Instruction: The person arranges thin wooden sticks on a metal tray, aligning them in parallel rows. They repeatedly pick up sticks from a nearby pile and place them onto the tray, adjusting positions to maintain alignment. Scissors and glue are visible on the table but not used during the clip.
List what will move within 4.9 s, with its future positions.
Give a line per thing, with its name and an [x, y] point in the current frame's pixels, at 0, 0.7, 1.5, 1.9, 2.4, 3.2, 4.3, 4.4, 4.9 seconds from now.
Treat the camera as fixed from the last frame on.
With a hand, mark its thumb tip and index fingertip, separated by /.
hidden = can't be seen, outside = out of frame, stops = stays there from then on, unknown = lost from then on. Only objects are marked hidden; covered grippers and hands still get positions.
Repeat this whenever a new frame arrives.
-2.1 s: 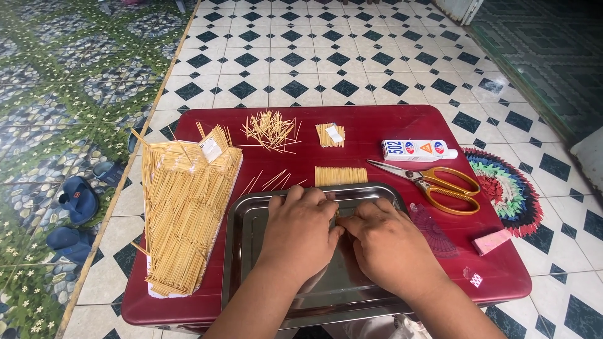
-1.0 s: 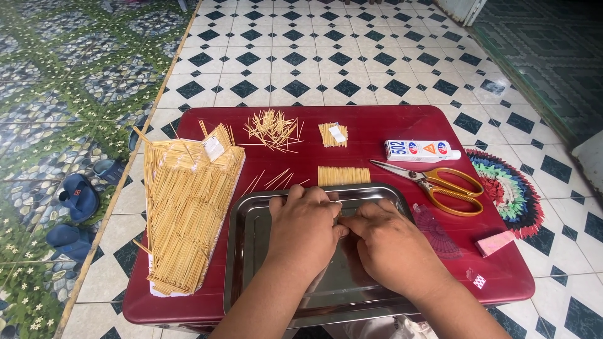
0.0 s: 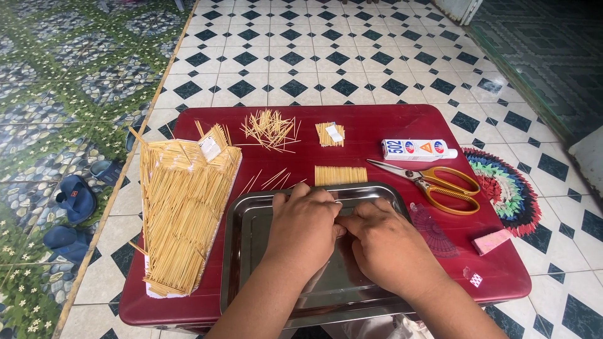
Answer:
clear plastic protractor: [432, 233] [432, 233] [432, 233] [432, 233] [432, 233] [435, 230] [335, 216] [335, 215] [332, 212]
right hand: [360, 235]/[346, 232] [348, 238]/[344, 234] [347, 236]/[339, 230] [345, 232]/[346, 227] [344, 237]/[345, 230] [431, 242]/[444, 215] [347, 212]/[351, 223] [347, 213]/[349, 225] [349, 204]/[352, 217]

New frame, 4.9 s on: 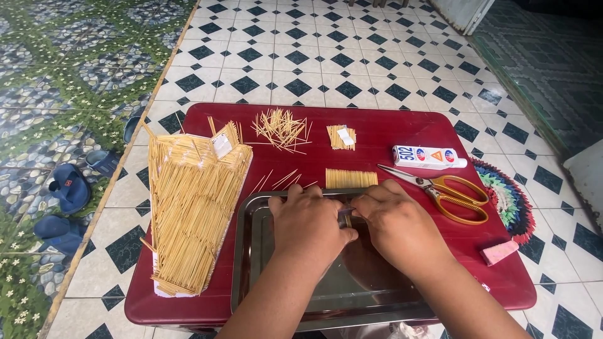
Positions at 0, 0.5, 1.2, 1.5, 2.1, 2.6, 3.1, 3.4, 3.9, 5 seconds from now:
right hand: [362, 208]/[364, 222] [362, 209]/[357, 221] [363, 206]/[356, 218] [367, 209]/[362, 220] [365, 212]/[363, 227] [367, 212]/[360, 226] [366, 225]/[365, 230] stops

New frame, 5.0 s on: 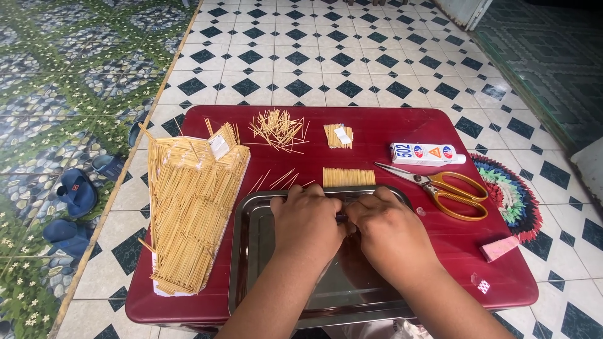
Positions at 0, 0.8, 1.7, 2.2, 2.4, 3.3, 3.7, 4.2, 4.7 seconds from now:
right hand: [360, 225]/[358, 227] [361, 208]/[357, 223] stops

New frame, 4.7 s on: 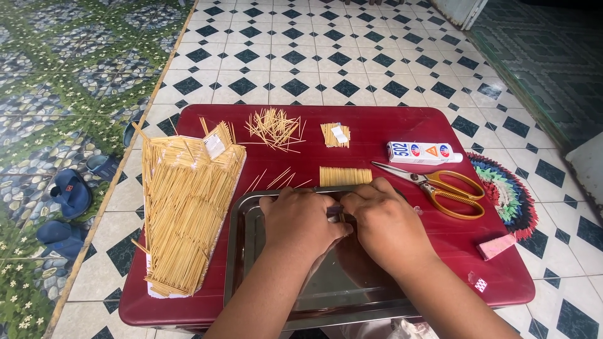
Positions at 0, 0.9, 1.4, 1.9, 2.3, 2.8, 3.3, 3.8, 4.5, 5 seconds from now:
right hand: [360, 206]/[350, 217] [359, 221]/[348, 217] [361, 206]/[352, 218] [359, 207]/[349, 216] [362, 207]/[351, 218] [355, 224]/[344, 218] [357, 207]/[350, 217] [356, 207]/[348, 217] [358, 222]/[343, 214] [355, 227]/[347, 221]

